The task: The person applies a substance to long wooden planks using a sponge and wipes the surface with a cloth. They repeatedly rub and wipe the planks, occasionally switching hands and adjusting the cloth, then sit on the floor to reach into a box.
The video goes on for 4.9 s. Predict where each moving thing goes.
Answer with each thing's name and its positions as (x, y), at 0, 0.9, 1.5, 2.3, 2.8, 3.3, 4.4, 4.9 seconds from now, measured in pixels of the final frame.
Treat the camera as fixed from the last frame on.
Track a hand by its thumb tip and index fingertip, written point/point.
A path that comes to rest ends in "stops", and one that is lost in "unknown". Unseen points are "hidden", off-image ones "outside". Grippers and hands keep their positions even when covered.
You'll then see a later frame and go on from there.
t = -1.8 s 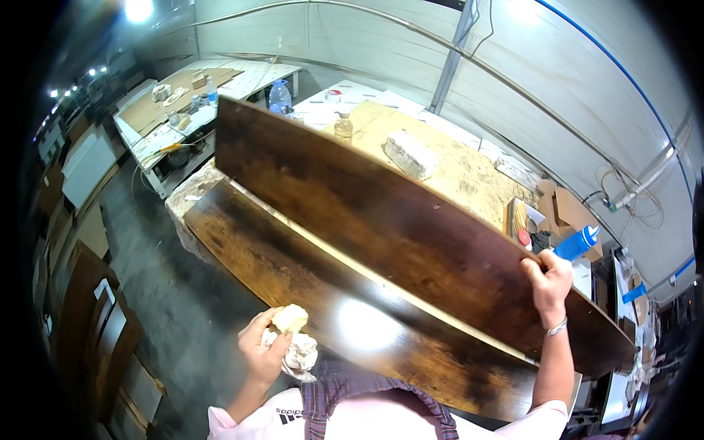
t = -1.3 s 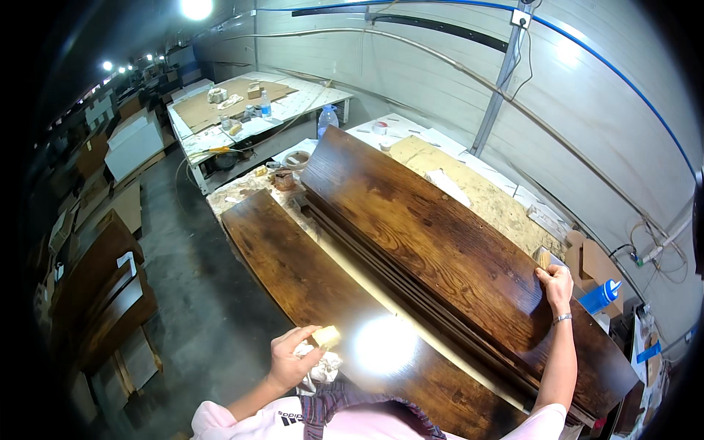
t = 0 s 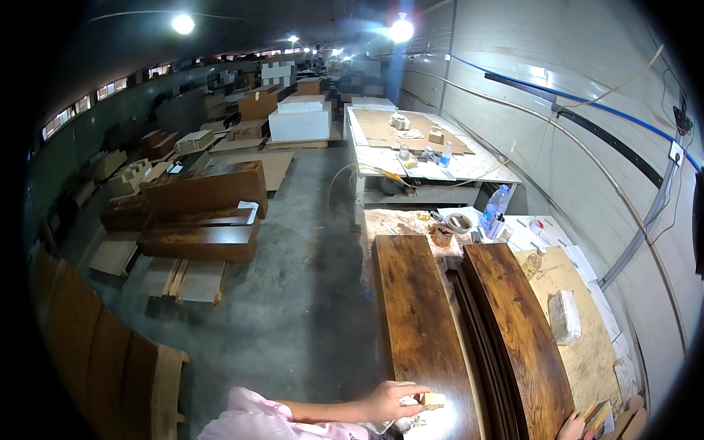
yellow sponge: (433, 400) (449, 418) outside outside outside (457, 340) (442, 360) (445, 367)
white cloth rag: (407, 416) (418, 397) (393, 262) (357, 340) (360, 328) (419, 321) (405, 369) (403, 374)
grey sanding pad: hidden hidden (456, 260) (456, 260) (456, 260) (460, 260) (378, 231) (391, 294)
left hand: (420, 405)/(429, 390) (424, 400)/(440, 383) (402, 282)/(409, 279) (383, 319)/(371, 323) (381, 319)/(377, 324) (457, 279)/(459, 273) (377, 244)/(381, 228) (379, 305)/(389, 289)
right hand: (572, 410)/(592, 403) (447, 423)/(455, 416) outside outside outside (449, 339)/(462, 340) (437, 362)/(450, 359) (441, 369)/(451, 367)

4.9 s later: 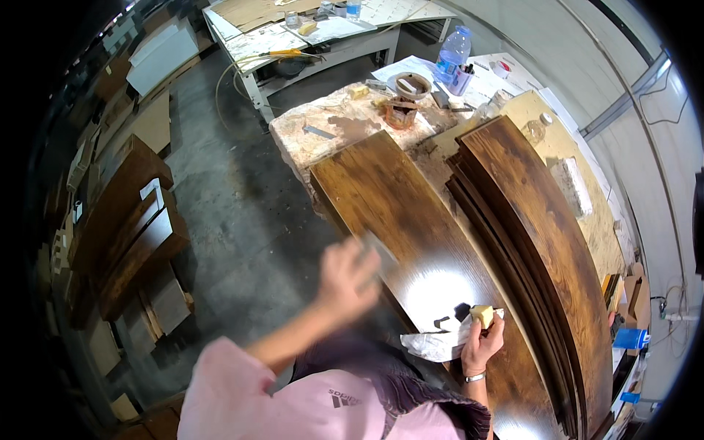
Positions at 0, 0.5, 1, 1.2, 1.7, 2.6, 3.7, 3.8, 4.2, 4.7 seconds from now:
yellow sponge: (482, 316) (519, 347) (537, 402) (534, 424) outside outside outside outside outside outside
white cloth rag: (440, 342) (476, 373) (497, 413) (493, 433) outside outside outside outside outside outside
grey sanding pad: (377, 253) (439, 372) (443, 352) (459, 385) (484, 422) outside outside outside (477, 430) (429, 378)
left hand: (371, 282)/(375, 256) (424, 378)/(435, 362) (430, 379)/(444, 365) (442, 396)/(456, 384) (471, 428)/(488, 419) outside outside outside (480, 433)/(490, 429) (434, 390)/(431, 380)
right hand: (480, 320)/(489, 313) (516, 352)/(521, 345) (534, 404)/(539, 399) (532, 426)/(535, 422) outside outside outside outside outside outside

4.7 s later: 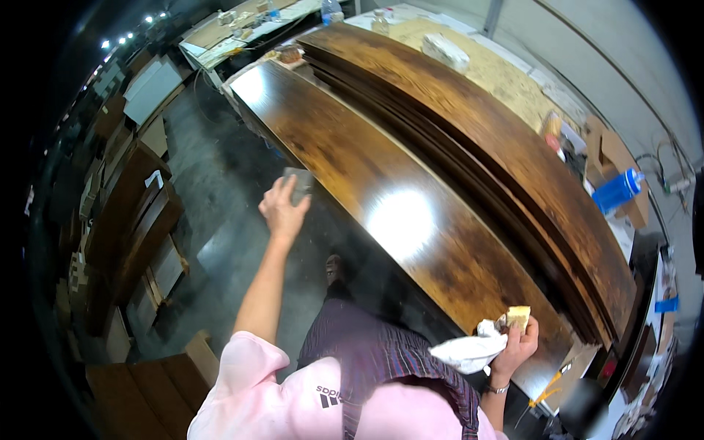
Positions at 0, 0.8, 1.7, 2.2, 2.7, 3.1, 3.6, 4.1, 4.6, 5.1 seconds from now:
yellow sponge: (517, 319) (419, 204) (337, 114) (305, 88) (245, 81) (249, 79) (245, 75) (263, 69) (284, 59) (315, 58)
white cloth rag: (471, 349) (382, 229) (318, 150) (242, 135) (211, 120) (216, 134) (218, 135) (222, 135) stops
grey sanding pad: (297, 185) (295, 57) (295, 65) (295, 65) (295, 65) (295, 65) (295, 65) (295, 65) hidden hidden
left hand: (307, 202)/(294, 181) (299, 61)/(290, 57) (313, 150)/(325, 126) (241, 136)/(244, 127) (209, 123)/(213, 117) (216, 134)/(219, 130) (217, 135)/(221, 131) (221, 135)/(224, 132) stops
right hand: (516, 322)/(518, 315) (414, 201)/(422, 199) (334, 118)/(341, 108) (301, 91)/(307, 86) (245, 85)/(247, 77) (250, 81)/(251, 75) (243, 75)/(246, 74) (263, 73)/(265, 68) (283, 61)/(287, 57) (314, 61)/(316, 55)

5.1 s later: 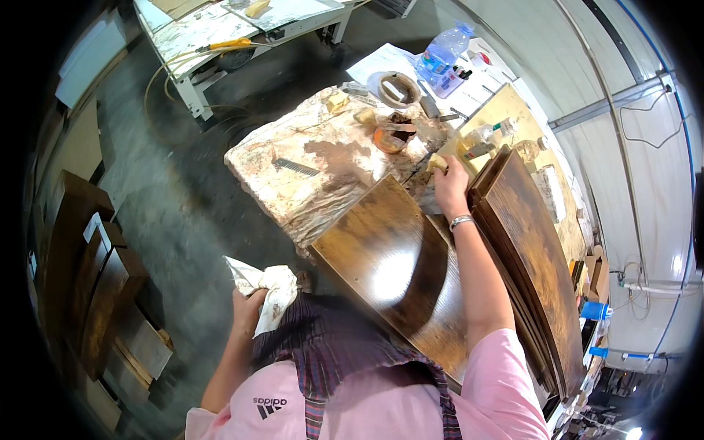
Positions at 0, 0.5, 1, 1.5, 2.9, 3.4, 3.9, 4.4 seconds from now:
yellow sponge: (437, 164) (430, 159) (405, 157) (408, 157) (452, 279) (452, 280) (474, 287) (495, 261)
white cloth rag: (268, 288) (275, 287) (274, 288) (275, 285) (473, 301) (473, 302) (460, 315) (414, 327)
grey sanding pad: hidden hidden hidden hidden (360, 157) (359, 158) (431, 197) (431, 197)
left hand: (263, 289)/(265, 279) (269, 290)/(271, 279) (271, 292)/(272, 280) (271, 285)/(272, 276) (362, 166)/(362, 154) (362, 166)/(361, 148) (437, 256)/(450, 230) (390, 328)/(401, 310)
right hand: (434, 169)/(439, 158) (426, 167)/(432, 154) (403, 164)/(405, 154) (405, 161)/(411, 154) (448, 284)/(461, 278) (448, 285)/(461, 279) (472, 293)/(479, 286) (489, 266)/(498, 260)

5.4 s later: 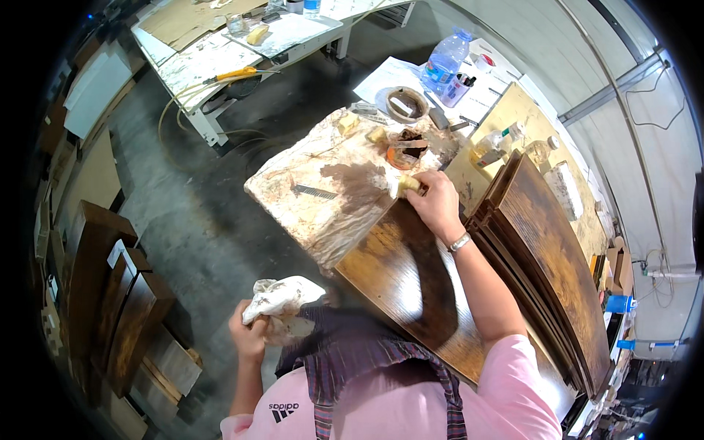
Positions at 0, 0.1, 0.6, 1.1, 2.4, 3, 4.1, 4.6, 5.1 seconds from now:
yellow sponge: (409, 184) (427, 176) (418, 187) (510, 302) (508, 317) (421, 205) (497, 284) (519, 312) (515, 298)
white cloth rag: (284, 305) (286, 302) (290, 290) (330, 267) (329, 217) (314, 241) (429, 262) (423, 261) (438, 277)
left hand: (263, 315)/(261, 307) (265, 310)/(263, 302) (268, 299)/(266, 287) (318, 284)/(317, 265) (323, 206)/(346, 191) (308, 232)/(332, 221) (418, 271)/(442, 254) (414, 270)/(440, 254) (429, 293)/(451, 268)
right hand: (411, 185)/(418, 179) (418, 180)/(427, 179) (415, 189)/(426, 192) (507, 300)/(513, 307) (507, 312)/(514, 308) (421, 212)/(431, 210) (495, 288)/(499, 290) (518, 315)/(520, 318) (517, 304)/(518, 295)

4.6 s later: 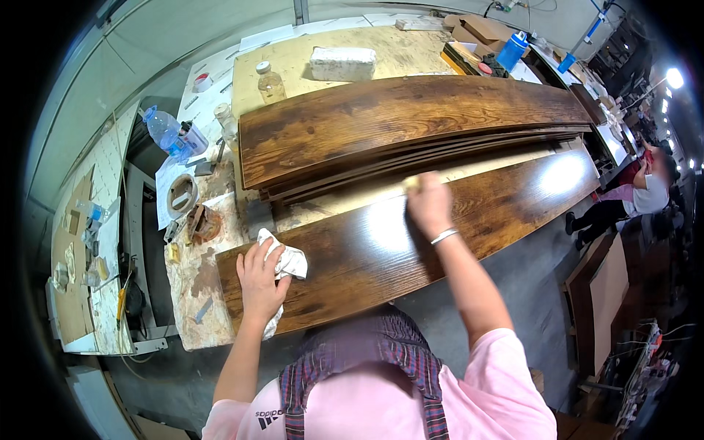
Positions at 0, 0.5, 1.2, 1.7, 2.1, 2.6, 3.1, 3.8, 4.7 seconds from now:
yellow sponge: (411, 184) (370, 194) (280, 282) (254, 249) (245, 240) (237, 228) (227, 215) stops
white cloth rag: (284, 264) (301, 261) (281, 309) stops
stained thin metal blade: (198, 221) (198, 221) (198, 221) (214, 211) (202, 218) (210, 219) (202, 221) (213, 221) (189, 239)
left hand: (287, 276)/(282, 248) (308, 278)/(298, 247) (266, 286)/(260, 270) (212, 223)/(211, 226) (194, 226)/(195, 227) (207, 220)/(207, 221) (193, 234)/(196, 235) (204, 237)/(206, 239) (200, 249)/(199, 249)
right hand: (413, 186)/(420, 185) (375, 196)/(371, 188) (291, 284)/(274, 261) (257, 257)/(251, 240) (246, 243)/(243, 228) (240, 233)/(233, 220) (229, 221)/(227, 209) stops

